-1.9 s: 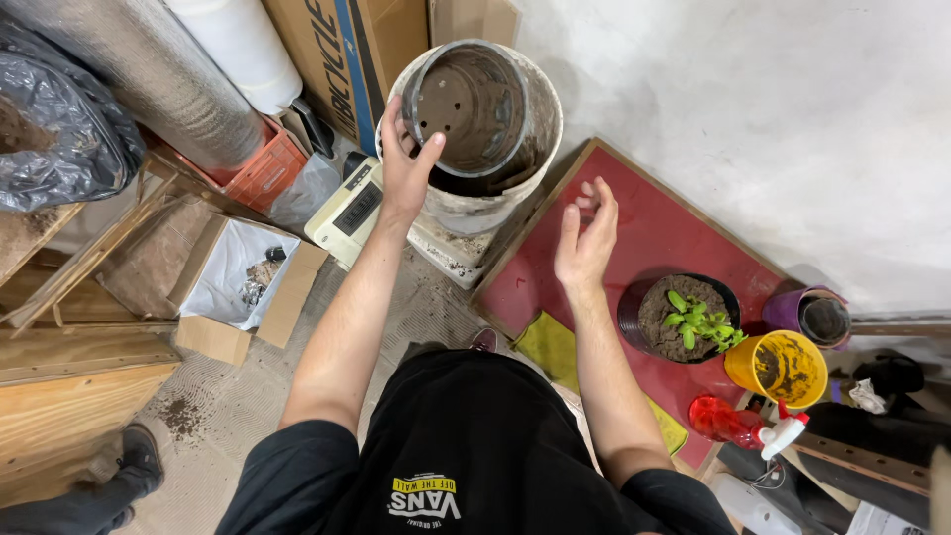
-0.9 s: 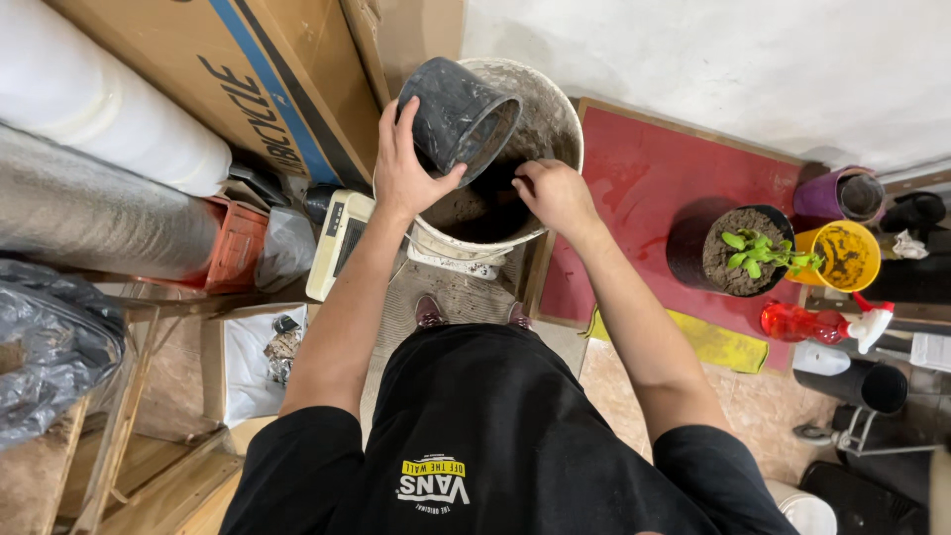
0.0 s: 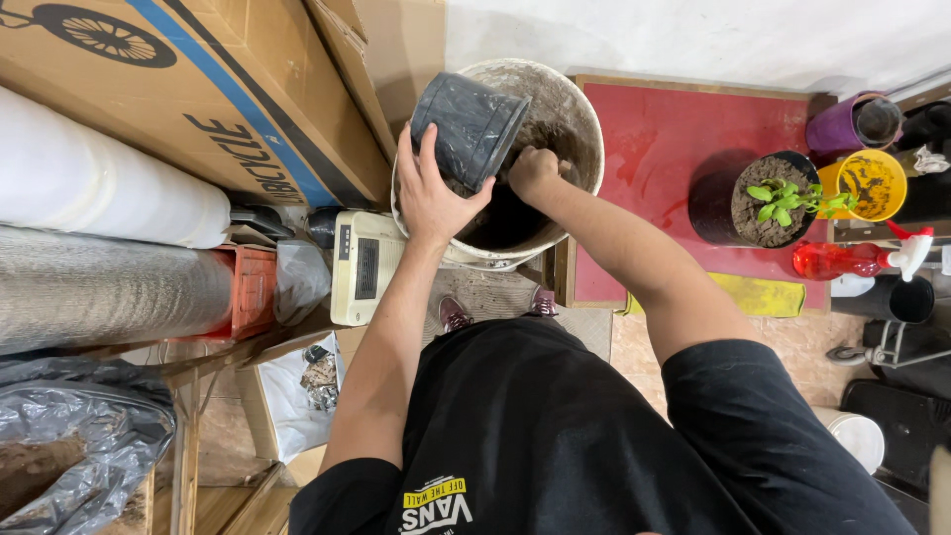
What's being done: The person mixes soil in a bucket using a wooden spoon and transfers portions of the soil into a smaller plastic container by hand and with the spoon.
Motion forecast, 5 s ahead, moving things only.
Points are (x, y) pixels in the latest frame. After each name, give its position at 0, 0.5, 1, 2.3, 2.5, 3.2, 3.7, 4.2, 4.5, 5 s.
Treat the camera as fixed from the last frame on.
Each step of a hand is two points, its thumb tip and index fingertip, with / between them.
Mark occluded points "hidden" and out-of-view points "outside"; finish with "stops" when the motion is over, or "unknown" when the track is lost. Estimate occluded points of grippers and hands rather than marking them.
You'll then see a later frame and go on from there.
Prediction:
dark gray plastic flower pot: (467, 129) (465, 131) (468, 129) (522, 142) (537, 141) (551, 151) (518, 141) (504, 132) (489, 118) (479, 123)
wooden spoon: (539, 174) (527, 177) (514, 181) (613, 153) (603, 151) (623, 147) (611, 132) (607, 154) (551, 170) (538, 183)
left hand: (493, 176)/(433, 127) (488, 177)/(428, 128) (492, 171)/(426, 125) (513, 158)/(453, 128) (506, 146)/(477, 146) (524, 156)/(491, 153) (487, 152)/(467, 133) (452, 138)/(436, 103) (442, 144)/(422, 104) (433, 154)/(412, 108)
right hand: (537, 186)/(534, 176) (529, 163)/(538, 167) (524, 188)/(536, 192) (648, 168)/(672, 179) (648, 183)/(649, 166) (682, 192)/(672, 158) (663, 187)/(658, 151) (647, 195)/(649, 177) (581, 182)/(580, 184) (566, 157)/(558, 170)

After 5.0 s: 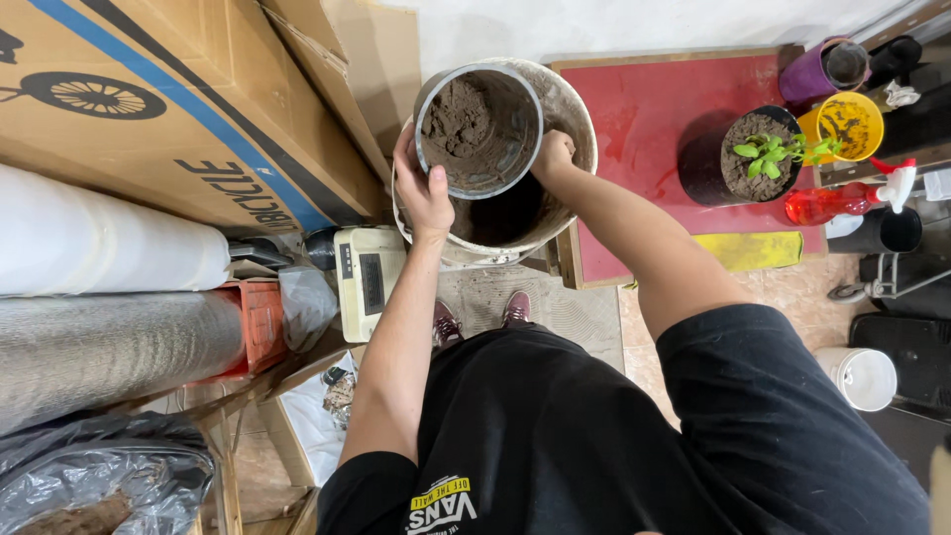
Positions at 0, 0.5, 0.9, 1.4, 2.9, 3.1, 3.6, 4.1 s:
dark gray plastic flower pot: (477, 129) (472, 132) (475, 128) (475, 127) (496, 141) (502, 144) (504, 150) (504, 141)
wooden spoon: (533, 176) (523, 188) (515, 213) (547, 215) (578, 158) (580, 144) (580, 150) (580, 140)
left hand: (439, 166)/(410, 124) (433, 171)/(406, 132) (435, 168)/(410, 131) (441, 160)/(408, 130) (469, 162)/(441, 152) (474, 168)/(450, 153) (472, 169)/(452, 148) (471, 165)/(445, 139)
right hand: (556, 147)/(550, 161) (549, 187)/(559, 197) (527, 209)/(537, 211) (574, 210)/(574, 212) (659, 199)/(627, 176) (660, 193)/(631, 169) (663, 197)/(632, 171) (657, 186)/(627, 160)

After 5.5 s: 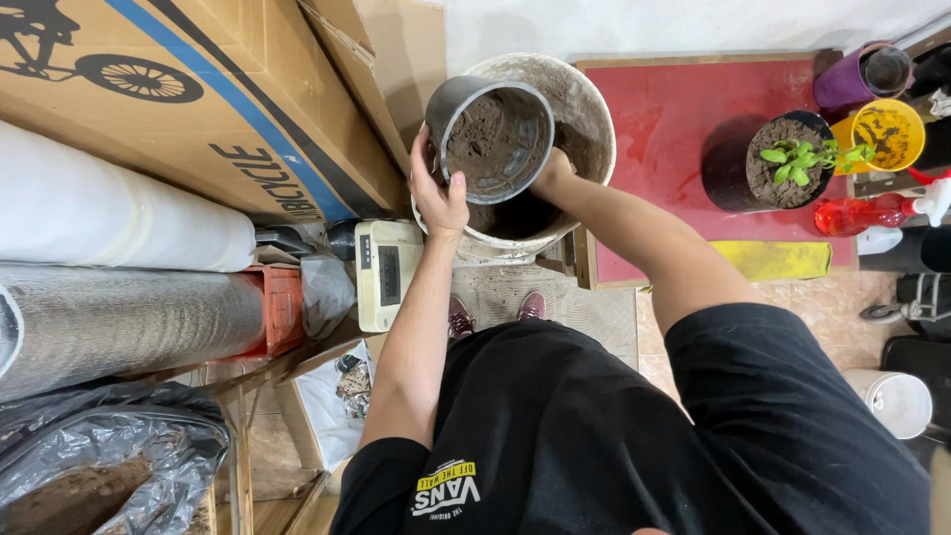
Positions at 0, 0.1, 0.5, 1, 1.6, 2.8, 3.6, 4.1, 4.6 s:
dark gray plastic flower pot: (492, 138) (495, 138) (495, 139) (501, 126) (525, 137) (529, 130) (510, 128) (625, 120) (702, 164)
wooden spoon: hidden hidden (521, 200) (579, 194) (587, 120) (604, 136) (606, 143) (751, 160) (828, 192)
left hand: (462, 172)/(424, 128) (464, 171)/(425, 127) (460, 167)/(424, 126) (468, 140)/(426, 120) (482, 130)/(461, 136) (494, 142)/(473, 128) (475, 142)/(464, 129) (572, 134)/(548, 108) (653, 179)/(632, 152)
right hand: (533, 170)/(540, 172) (534, 168)/(542, 172) (539, 196)/(563, 192) (617, 190)/(652, 195) (647, 153)/(637, 129) (657, 179)/(652, 151) (642, 202)/(645, 176) (758, 227)/(757, 204) (835, 254)/(829, 234)

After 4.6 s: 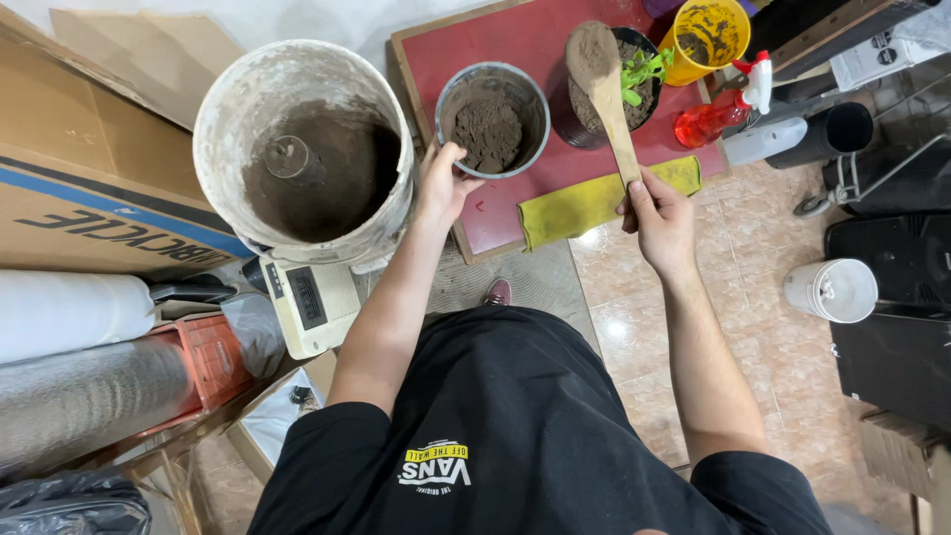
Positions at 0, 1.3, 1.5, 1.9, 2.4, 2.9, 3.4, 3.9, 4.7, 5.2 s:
dark gray plastic flower pot: (492, 120) (499, 155) stops
wooden spoon: (614, 119) (559, 135) (539, 131) (392, 130) (356, 141) (372, 124) (373, 142) (338, 186) (402, 148) (481, 115)
left hand: (465, 146)/(447, 123) (484, 179)/(460, 162) (485, 178)/(456, 180) (340, 176)/(337, 166) (278, 172)/(270, 190) (264, 166)/(260, 199) (255, 162)/(250, 195) (256, 160)/(257, 180) (312, 169)/(307, 181) (312, 174)/(307, 192)
right hand: (637, 181)/(630, 161) (592, 182)/(585, 169) (574, 183)/(567, 168) (448, 162)/(453, 149) (373, 137)/(385, 141) (381, 127)/(387, 140) (362, 161)/(379, 163) (335, 180)/(365, 168) (406, 140)/(444, 146) (496, 103)/(537, 129)

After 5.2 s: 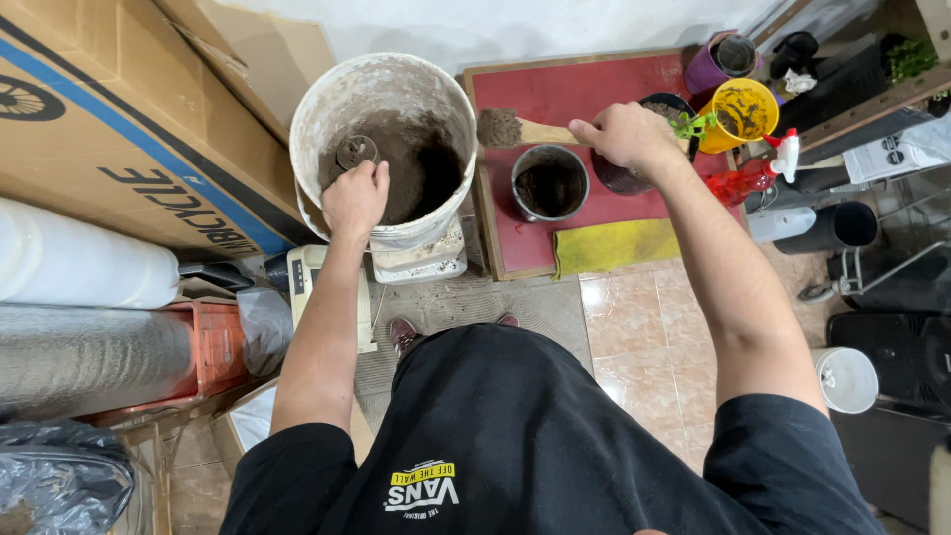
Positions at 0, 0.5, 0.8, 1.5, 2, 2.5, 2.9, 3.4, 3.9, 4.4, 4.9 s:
wooden spoon: (551, 134) (589, 178) (588, 183) (546, 125) (450, 156) (439, 153) (438, 165) (438, 178) (403, 189) (413, 173) (513, 143)
left hand: (386, 165)/(375, 182) (388, 169)/(376, 182) (388, 171)/(377, 184) (374, 152)/(364, 165) (374, 161)/(360, 176) (366, 156)/(351, 175) (353, 157)/(342, 183) (349, 152)/(339, 176) (348, 149)/(347, 160) (352, 148)/(351, 141) (392, 163)/(382, 155)
right hand: (569, 124)/(598, 155) (608, 188)/(621, 193) (615, 206)/(612, 192) (575, 169)/(575, 142) (469, 166)/(480, 168) (452, 158)/(459, 159) (453, 154)/(455, 154) (441, 181)/(452, 184) (401, 187)/(432, 184) (414, 165)/(456, 175) (526, 139)/(573, 174)

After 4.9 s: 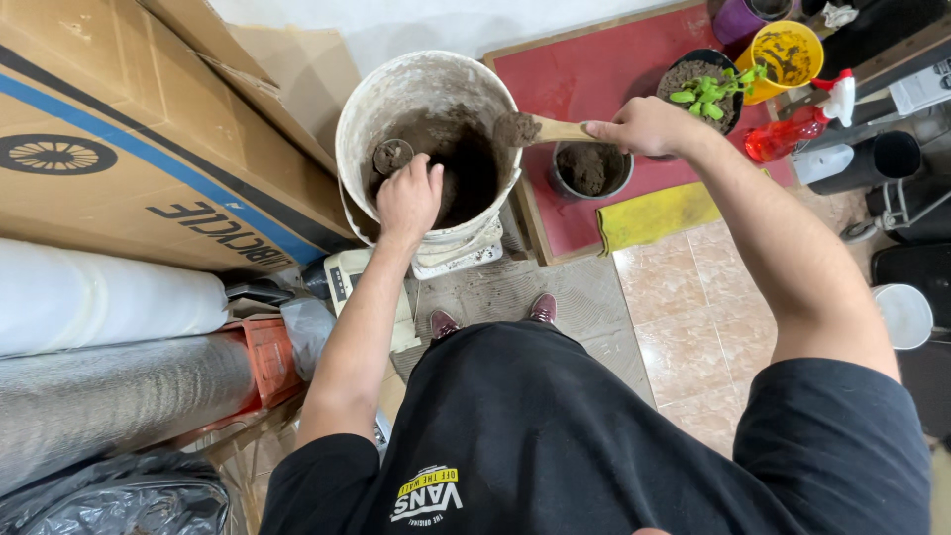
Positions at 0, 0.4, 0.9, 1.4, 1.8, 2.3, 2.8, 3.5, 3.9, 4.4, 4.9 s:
wooden spoon: (565, 131) (637, 147) (631, 169) (625, 176) (628, 179) (633, 175) (631, 177) (628, 178) (628, 176) (634, 177) (631, 159)
left hand: (439, 167)/(427, 160) (507, 183)/(482, 170) (499, 184)/(478, 177) (498, 181)/(477, 174) (501, 185)/(481, 176) (578, 186)/(598, 151) (576, 190)/(594, 156) (581, 188)/(601, 148) (580, 188)/(600, 149) (574, 179)/(571, 173) (583, 158)/(581, 155)
right hand: (579, 125)/(630, 154) (656, 163)/(671, 187) (652, 206)/(653, 180) (647, 214)/(647, 190) (647, 216)/(648, 191) (654, 213)/(653, 188) (652, 216)/(650, 191) (646, 216)/(647, 194) (645, 214)/(647, 191) (649, 213)/(650, 190) (650, 200)/(654, 187)

